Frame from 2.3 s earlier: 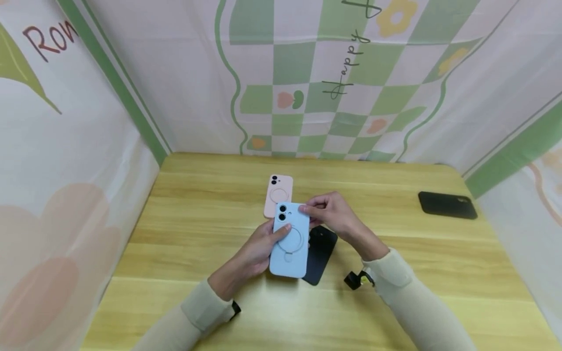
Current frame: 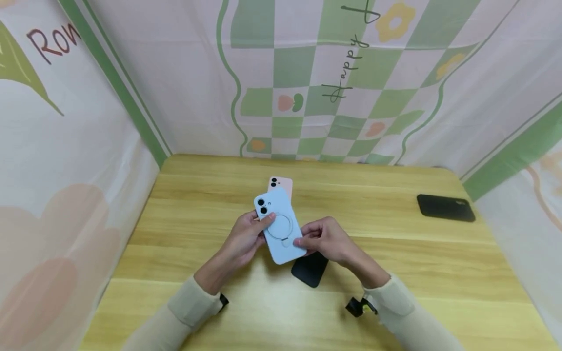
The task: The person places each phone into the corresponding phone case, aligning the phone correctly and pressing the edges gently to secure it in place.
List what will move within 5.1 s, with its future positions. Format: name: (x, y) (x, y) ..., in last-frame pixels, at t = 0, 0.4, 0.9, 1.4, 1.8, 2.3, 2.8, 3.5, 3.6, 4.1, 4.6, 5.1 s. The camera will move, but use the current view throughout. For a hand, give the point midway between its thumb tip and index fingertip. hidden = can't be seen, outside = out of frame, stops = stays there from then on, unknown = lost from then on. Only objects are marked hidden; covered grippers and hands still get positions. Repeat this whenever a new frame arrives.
phone in light blue case: (280, 226) (281, 234) (286, 251) (281, 232) (278, 223) (276, 221) (276, 223) (276, 234) (276, 236) (273, 227) (270, 216) (267, 223)
left hand: (286, 211) (283, 210) (290, 229) (280, 213) (274, 207) (270, 206) (271, 207) (274, 215) (275, 216) (274, 211) (279, 218) (277, 226)
right hand: (306, 242) (309, 249) (315, 257) (314, 230) (312, 227) (310, 230) (309, 233) (309, 232) (308, 236) (305, 235) (300, 230) (295, 241)

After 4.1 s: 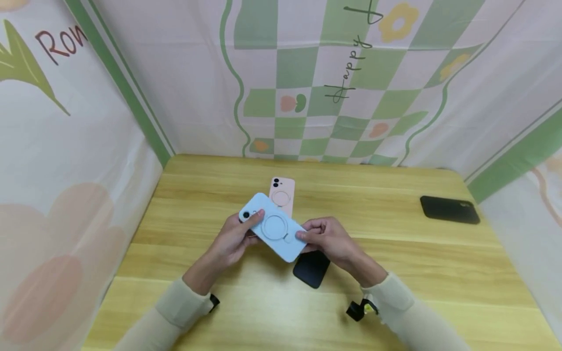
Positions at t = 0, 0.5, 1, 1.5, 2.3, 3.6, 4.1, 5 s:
phone in light blue case: (275, 227) (271, 217) (268, 223) (261, 237) (250, 255) stops
left hand: (276, 211) (281, 219) (279, 226) (269, 240) (259, 258) (252, 261) (253, 254) (301, 234)
right hand: (306, 235) (302, 230) (297, 242) (286, 243) (274, 264) (275, 266) (285, 244) (435, 207)

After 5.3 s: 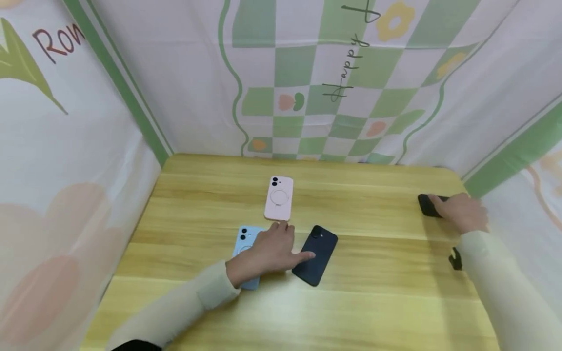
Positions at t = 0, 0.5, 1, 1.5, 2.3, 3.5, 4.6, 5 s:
black phone: (315, 255) (316, 255) (317, 254) (316, 254) (313, 254) (306, 249) (305, 228) (307, 228)
black phone case: (444, 207) (442, 206) (437, 212) (436, 216) (436, 212) (427, 204) (378, 195) (350, 203)
left hand: (313, 242) (324, 254) (330, 259) (325, 258) (324, 254) (323, 242) (316, 213) (318, 212)
right hand: (455, 207) (449, 199) (441, 201) (441, 205) (450, 221) (444, 210) (386, 192) (359, 199)

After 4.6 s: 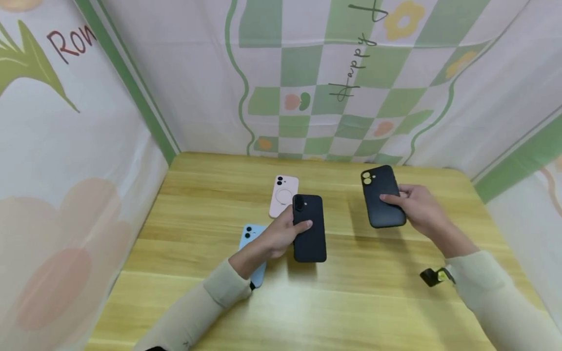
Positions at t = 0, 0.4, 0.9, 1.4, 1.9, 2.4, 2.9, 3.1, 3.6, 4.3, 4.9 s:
black phone: (309, 228) (311, 228) (310, 229) (312, 233) (312, 228) (308, 227) (311, 233) (311, 233) (312, 234) (313, 236) (306, 217)
black phone case: (384, 196) (355, 204) (334, 211) (317, 218) (312, 224) (308, 224) (311, 233) (311, 233) (312, 234) (313, 236) (306, 217)
left hand: (321, 213) (323, 212) (325, 205) (323, 205) (320, 205) (319, 207) (325, 213) (326, 213) (327, 215) (324, 219) (312, 205)
right hand: (392, 193) (365, 200) (341, 206) (326, 216) (323, 223) (338, 212) (331, 199) (332, 200) (332, 202) (334, 203) (327, 215)

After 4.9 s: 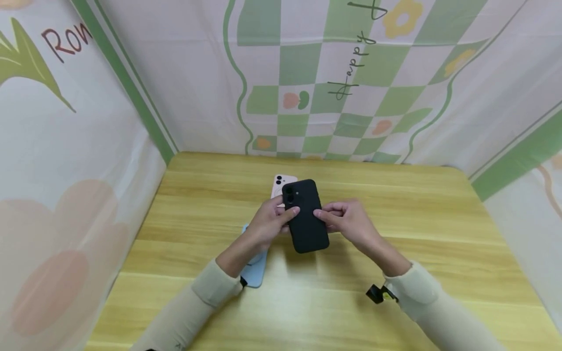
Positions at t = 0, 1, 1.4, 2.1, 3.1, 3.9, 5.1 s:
black phone: (306, 216) (309, 239) (308, 230) (305, 223) (305, 226) (299, 213) (304, 208)
black phone case: (306, 216) (309, 239) (308, 230) (305, 223) (305, 225) (299, 212) (304, 208)
left hand: (311, 204) (311, 214) (307, 212) (300, 206) (299, 210) (293, 203) (297, 197)
right hand: (327, 214) (328, 235) (331, 223) (342, 215) (343, 216) (335, 227) (340, 226)

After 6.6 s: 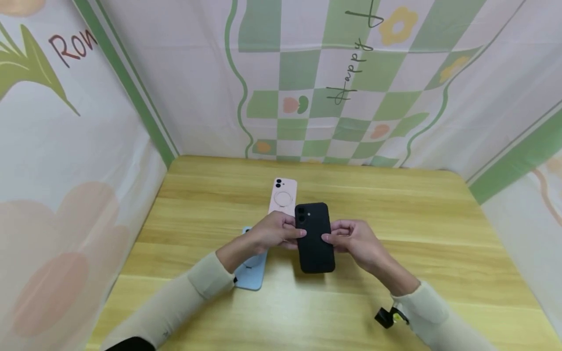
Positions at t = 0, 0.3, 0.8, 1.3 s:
black phone: (314, 238) (312, 247) (308, 256) (307, 257)
black phone case: (314, 238) (312, 247) (308, 256) (307, 257)
left hand: (318, 234) (317, 244) (314, 252) (308, 254)
right hand: (335, 237) (333, 247) (328, 255) (326, 256)

